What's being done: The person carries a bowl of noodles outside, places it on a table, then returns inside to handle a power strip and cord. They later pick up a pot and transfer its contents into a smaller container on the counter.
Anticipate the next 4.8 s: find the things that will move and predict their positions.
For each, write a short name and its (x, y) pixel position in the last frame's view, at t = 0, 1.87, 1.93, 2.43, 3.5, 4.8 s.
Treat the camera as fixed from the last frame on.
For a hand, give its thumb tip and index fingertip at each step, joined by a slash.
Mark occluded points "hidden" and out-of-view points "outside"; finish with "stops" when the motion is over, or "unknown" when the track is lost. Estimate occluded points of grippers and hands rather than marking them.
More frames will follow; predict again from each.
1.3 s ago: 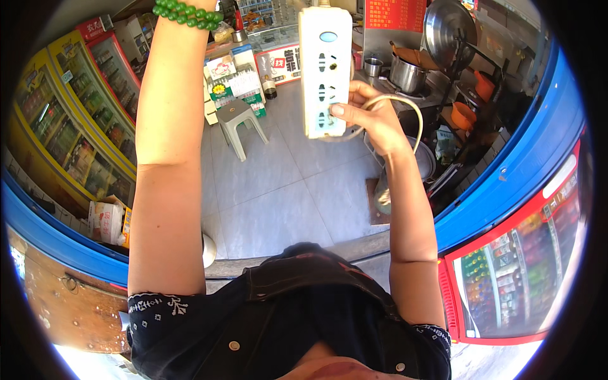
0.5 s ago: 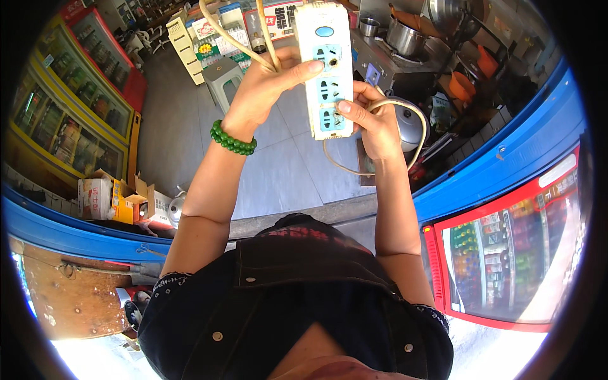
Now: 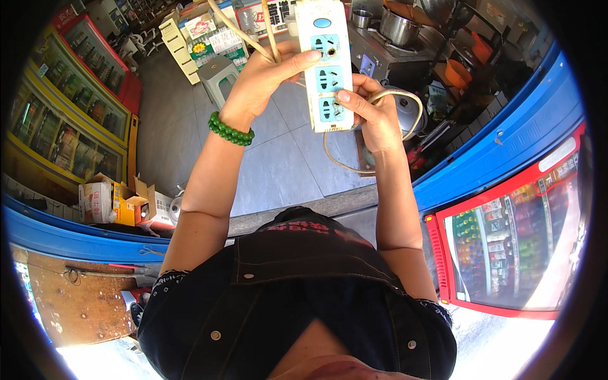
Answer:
white power strip with blue sockets and cord: (325, 65) (439, 189) (443, 187) (477, 208) (491, 224) (485, 216)
left hand: (314, 54)/(319, 52) (417, 195)/(433, 149) (420, 195)/(436, 153) (416, 183)/(415, 184) (369, 117)/(369, 118) (397, 149)/(397, 127)
right hand: (340, 95)/(340, 83) (447, 219)/(453, 214) (447, 219)/(458, 214) (461, 228)/(467, 219) (479, 244)/(482, 237) (475, 236)/(478, 228)

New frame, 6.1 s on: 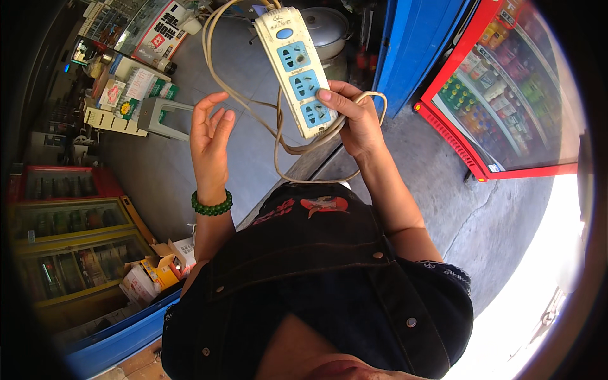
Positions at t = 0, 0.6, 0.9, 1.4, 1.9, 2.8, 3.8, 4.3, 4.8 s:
white power strip with blue sockets and cord: (297, 72) (287, 73) (282, 73) (274, 77) (269, 77) (290, 82) (181, 177) (149, 208) (148, 203)

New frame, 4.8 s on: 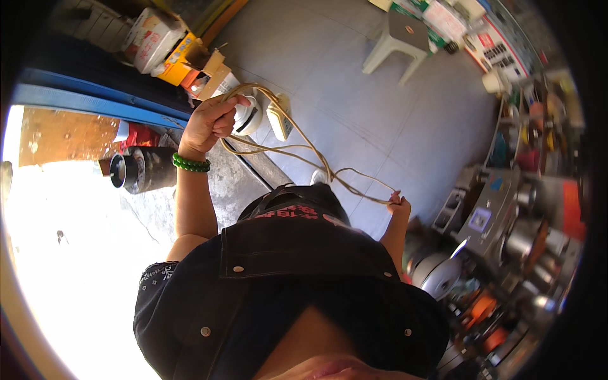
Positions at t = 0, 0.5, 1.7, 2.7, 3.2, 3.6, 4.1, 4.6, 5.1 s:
white power strip with blue sockets and cord: (279, 117) (291, 63) outside outside outside outside outside outside outside
left hand: (232, 98)/(247, 102) (330, 48)/(325, 59) outside outside outside outside outside outside outside
right hand: (403, 194)/(396, 189) (336, 54)/(339, 61) outside outside outside outside outside outside outside

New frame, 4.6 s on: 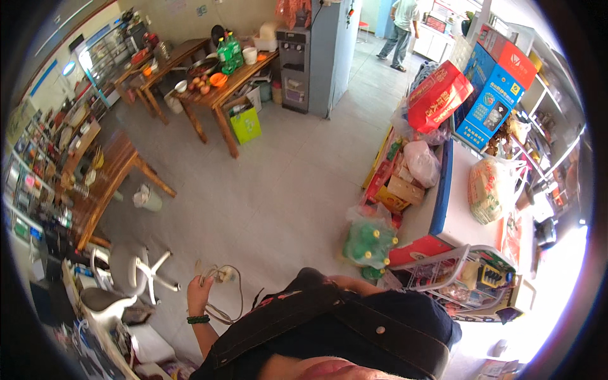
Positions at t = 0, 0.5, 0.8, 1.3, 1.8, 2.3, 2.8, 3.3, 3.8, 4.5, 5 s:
white power strip with blue sockets and cord: (224, 275) (260, 164) (283, 139) (321, 100) (364, 77) (376, 54) (397, 53) (404, 43) (437, 52) (445, 98) (449, 102)
left hand: (211, 279)/(207, 283) (241, 152)/(235, 153) (267, 118)/(264, 116) (322, 79)/(320, 78) (360, 57)/(359, 57) (379, 37)/(379, 37) (387, 32)/(386, 31) (408, 32)/(407, 32) (431, 38)/(433, 38) (443, 54)/(444, 55) (445, 57)/(447, 59)
right hand: (326, 288)/(325, 288) (315, 199)/(313, 202) (326, 162)/(325, 167) (353, 132)/(351, 134) (373, 60)/(373, 60) (382, 46)/(383, 45) (390, 34)/(392, 36) (411, 27)/(412, 29) (445, 41)/(445, 41) (456, 92)/(453, 89) (454, 92)/(456, 97)

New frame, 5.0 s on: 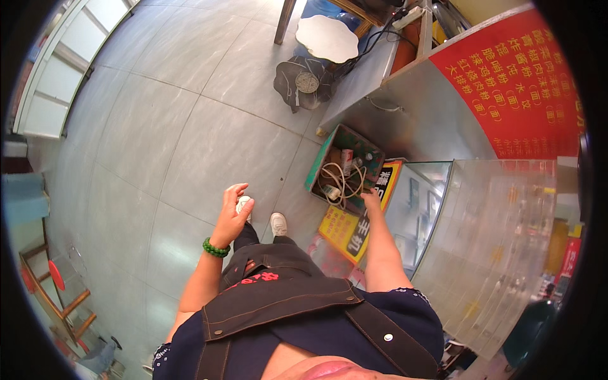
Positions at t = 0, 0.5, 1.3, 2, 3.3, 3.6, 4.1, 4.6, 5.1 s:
left hand: (252, 204)/(246, 186) (220, 183)/(221, 170) (324, 297)/(326, 288) (340, 365)/(337, 364) (410, 370)/(405, 370) (421, 369)/(416, 369) (435, 360)/(432, 359) (460, 337)/(459, 337) (478, 314)/(478, 313)
right hand: (361, 193)/(369, 189) (291, 268)/(294, 273) (286, 318)/(287, 318) (320, 330)/(319, 327) (377, 355)/(375, 355) (369, 362)/(369, 361) (410, 357)/(410, 356) (431, 342)/(430, 342) (465, 312)/(464, 311)

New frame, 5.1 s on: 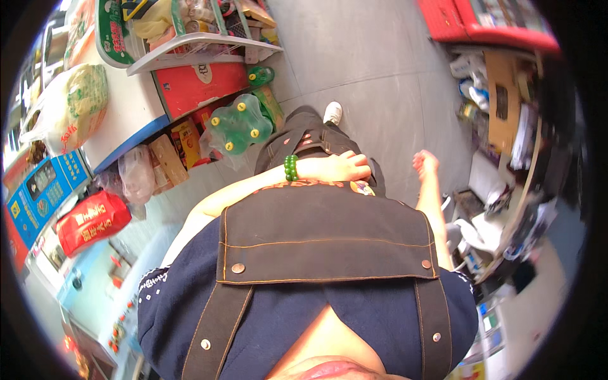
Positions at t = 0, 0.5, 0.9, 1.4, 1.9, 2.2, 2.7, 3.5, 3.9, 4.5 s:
left hand: (354, 188)/(361, 179) outside unknown
right hand: (421, 152)/(418, 151) outside outside unknown

